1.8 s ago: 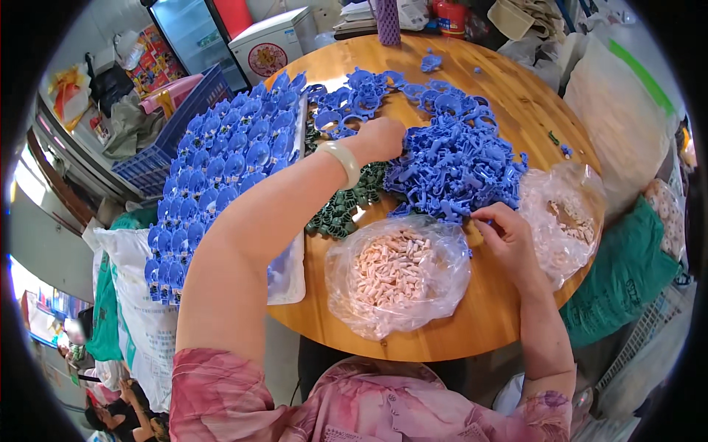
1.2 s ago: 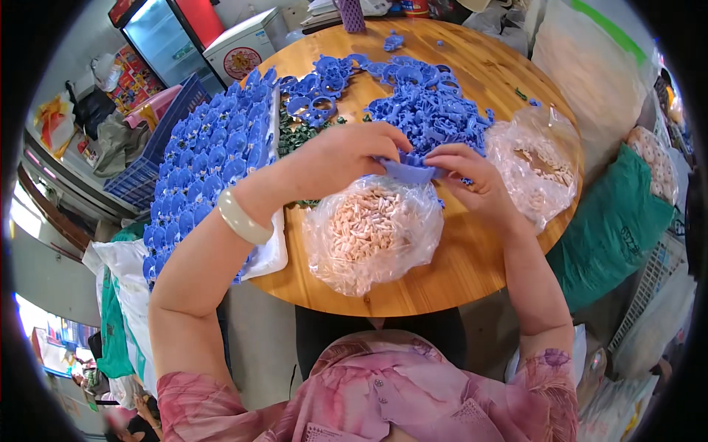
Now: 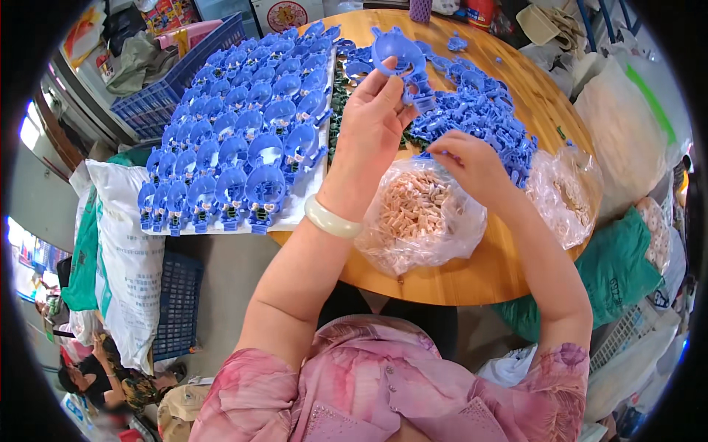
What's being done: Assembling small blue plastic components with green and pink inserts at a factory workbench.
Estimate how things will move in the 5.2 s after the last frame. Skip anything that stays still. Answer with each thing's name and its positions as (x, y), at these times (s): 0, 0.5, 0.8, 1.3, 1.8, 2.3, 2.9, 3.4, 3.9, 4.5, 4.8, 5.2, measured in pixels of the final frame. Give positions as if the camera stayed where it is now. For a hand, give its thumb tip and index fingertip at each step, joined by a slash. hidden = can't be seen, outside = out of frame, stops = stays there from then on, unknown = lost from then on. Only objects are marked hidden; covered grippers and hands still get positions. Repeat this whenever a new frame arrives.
blue plastic ring frame: (400, 63) (400, 80) (404, 90) (448, 120) (451, 121) (452, 118) (456, 117) (454, 121) (451, 124) (419, 96) (423, 99) (424, 103)
dark green plastic insert: hidden hidden (429, 135) (449, 142) (450, 147) (451, 145) (453, 144) (450, 148) (444, 149) (422, 117) (427, 122) (427, 125)
left hand: (391, 77)/(399, 65) (396, 93)/(398, 77) (398, 96)/(405, 87) (434, 122)/(449, 118) (439, 132)/(447, 117) (447, 140)/(444, 111) (446, 139)/(447, 111) (446, 140)/(450, 121) (431, 129)/(446, 120) (407, 101)/(419, 96) (410, 106)/(424, 103) (412, 108)/(425, 106)
right hand: (439, 157)/(436, 153) (413, 156)/(413, 152) (440, 138)/(438, 132) (463, 149)/(461, 139) (463, 158)/(464, 148) (460, 156)/(462, 147) (461, 156)/(464, 148) (464, 159)/(461, 151) (458, 156)/(455, 145) (442, 191)/(438, 180) (438, 193)/(435, 184) (454, 172)/(447, 165)

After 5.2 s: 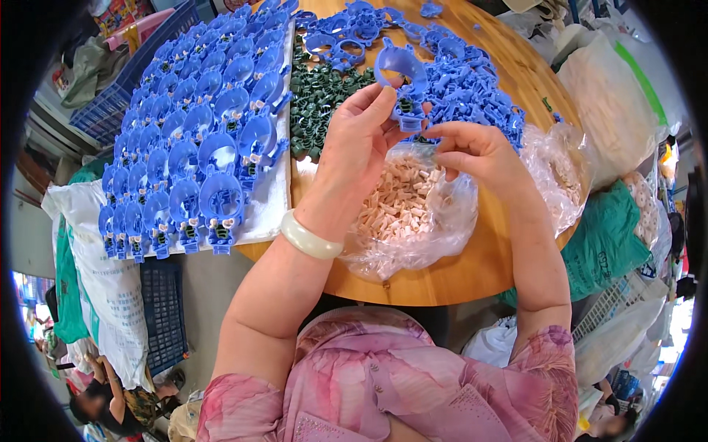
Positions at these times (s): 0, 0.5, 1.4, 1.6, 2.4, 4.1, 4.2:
blue plastic ring frame: (402, 80) (426, 91) (426, 98) (434, 104) (439, 116) (457, 139) (458, 139)
dark green plastic insert: (406, 106) (434, 124) (448, 133) (452, 135) (449, 148) (466, 168) (467, 169)
small pink plastic insert: hidden (437, 111) (433, 126) (440, 134) (438, 142) hidden hidden
left hand: (388, 86)/(402, 83) (418, 115)/(420, 88) (436, 144)/(420, 85) (440, 147)/(430, 85) (437, 143)/(435, 103) (466, 184)/(455, 113) (465, 182)/(454, 113)
right hand: (439, 158)/(430, 150) (457, 111)/(455, 102) (444, 134)/(447, 123) (478, 116)/(477, 106) (554, 177)/(552, 172) (470, 153)/(476, 156) (473, 152)/(478, 155)

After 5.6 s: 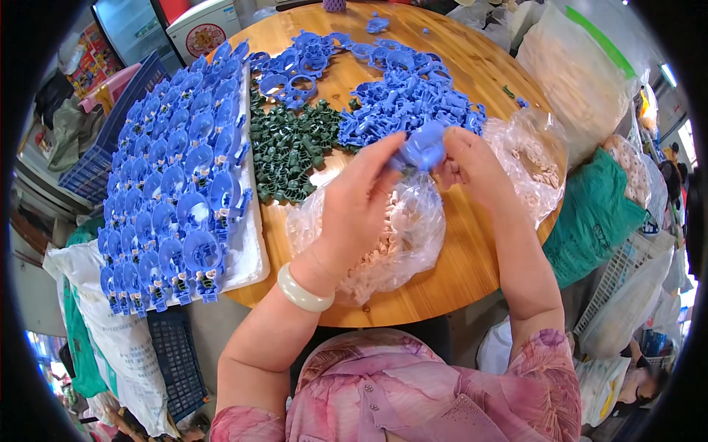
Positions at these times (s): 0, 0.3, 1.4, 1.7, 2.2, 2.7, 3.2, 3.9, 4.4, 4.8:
blue plastic ring frame: (421, 148) (417, 161) (396, 146) (398, 148) (400, 150) (401, 152) (409, 157) (402, 164) (406, 164) (410, 168)
dark green plastic insert: hidden (399, 173) (375, 161) (377, 161) (379, 163) (382, 164) (390, 169) (393, 172) (395, 173) (400, 176)
small pink plastic insert: hidden (412, 179) (390, 166) (392, 167) (394, 168) (396, 170) (403, 176) hidden hidden hidden
small pink plastic insert: hidden (404, 157) (377, 146) (379, 146) (382, 148) (385, 149) (393, 153) hidden hidden hidden
small blue plastic clip: hidden hidden hidden (453, 196) (458, 196) (463, 205) (458, 178) (406, 148) (420, 158) (402, 154)
left hand: (397, 177)/(407, 143) (384, 168)/(389, 138) (364, 158)/(366, 132) (367, 159)/(369, 132) unknown
right hand: (445, 131)/(437, 153) (435, 138)/(432, 161) (445, 203)/(437, 189) (468, 204)/(463, 195) (467, 207)/(466, 198) (471, 207)/(464, 200) (465, 192)/(458, 175) (428, 173)/(405, 151) (424, 171)/(415, 151) (423, 168)/(406, 144)

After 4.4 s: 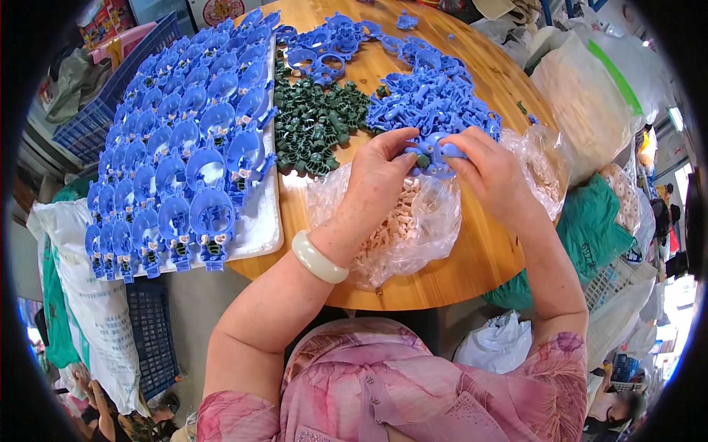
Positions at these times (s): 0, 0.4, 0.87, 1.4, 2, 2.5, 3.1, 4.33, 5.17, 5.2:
blue plastic ring frame: (436, 155) (438, 159) (442, 171) (441, 173) (439, 167) (431, 158) (425, 156) (438, 155) (431, 152) (431, 152)
dark green plastic insert: (423, 161) (426, 165) (428, 172) (428, 177) (424, 171) (415, 161) (406, 160) (422, 160) stops
small blue plastic clip: (451, 150) (434, 144) (433, 156) (435, 162) (420, 150) (410, 142) hidden hidden hidden hidden
small blue plastic clip: hidden hidden hidden hidden hidden (467, 172) (470, 209) (470, 153) (439, 168) (439, 168)
left hand: (416, 153)/(419, 132) (419, 156)/(423, 137) (422, 165)/(429, 148) (421, 170)/(426, 150) (417, 161)/(417, 142) (409, 153)/(410, 135) (398, 154)/(401, 134) (412, 153)/(411, 130) stops
right hand: (453, 164)/(448, 143) (451, 161)/(441, 135) (449, 166)/(435, 144) (446, 171)/(436, 151) (455, 161)/(447, 142) (474, 182)/(471, 166) (475, 211)/(473, 207) (469, 165)/(472, 146) (444, 178)/(444, 165) (444, 178)/(444, 165)

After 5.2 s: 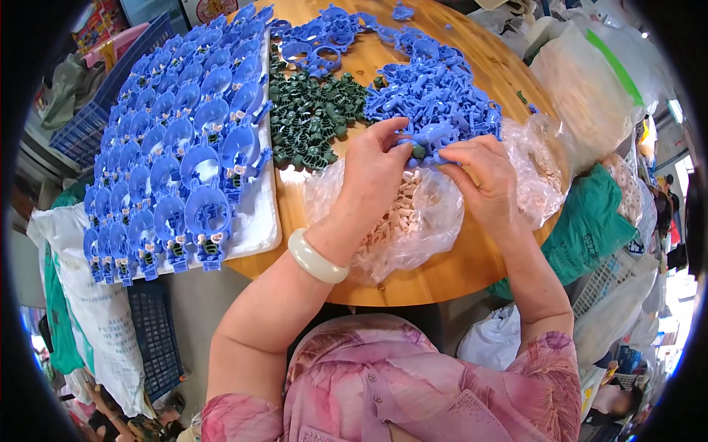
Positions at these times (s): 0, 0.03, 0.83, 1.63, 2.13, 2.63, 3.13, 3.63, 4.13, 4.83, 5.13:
blue plastic ring frame: (431, 143) (432, 143) (432, 147) (435, 149) (433, 149) (442, 156) (456, 155) (366, 73) (212, 22) (227, 17) hidden
left hand: (412, 144)/(408, 123) (412, 145)/(408, 123) (413, 148)/(407, 126) (415, 150)/(412, 130) (416, 149)/(411, 126) (415, 147)/(420, 124) (425, 155)/(444, 126) (326, 92)/(332, 50) (236, 32)/(225, 24) (257, 33)/(246, 26) (332, 60)/(320, 57)
right hand: (445, 169)/(445, 156) (445, 170)/(445, 156) (447, 173)/(444, 157) (450, 175)/(445, 159) (446, 176)/(442, 162) (468, 149)/(459, 136) (471, 175)/(481, 159) (477, 175)/(474, 158) (462, 175)/(458, 166) (460, 185)/(456, 175) (456, 184)/(452, 174)

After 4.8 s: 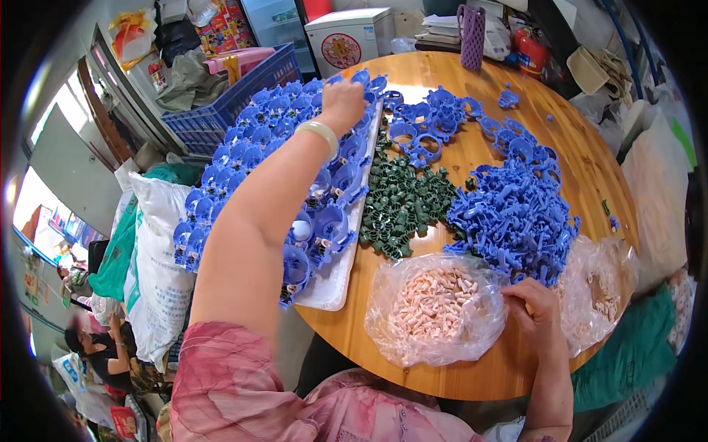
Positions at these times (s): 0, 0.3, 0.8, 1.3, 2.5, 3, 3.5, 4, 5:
blue plastic ring frame: (426, 149) (422, 152) (479, 151) (520, 293) (418, 171) (480, 220) (490, 225) (488, 226) (460, 209)
dark green plastic insert: hidden hidden hidden hidden hidden (489, 234) (482, 245) (480, 246) (462, 220)
left hand: (365, 105)/(356, 95) (430, 147)/(421, 140) (482, 151)/(477, 146) (514, 269)/(523, 281) (413, 169)/(434, 163) (466, 214)/(483, 213) (472, 221)/(492, 219) (470, 221)/(490, 219) (447, 196)/(470, 198)
right hand: (509, 301)/(507, 292) (506, 299)/(504, 290) (517, 286)/(517, 277) (535, 269)/(530, 275) (447, 234)/(446, 228) (496, 244)/(500, 239) (496, 262)/(492, 252) (494, 266)/(496, 252) (469, 291)/(466, 283)

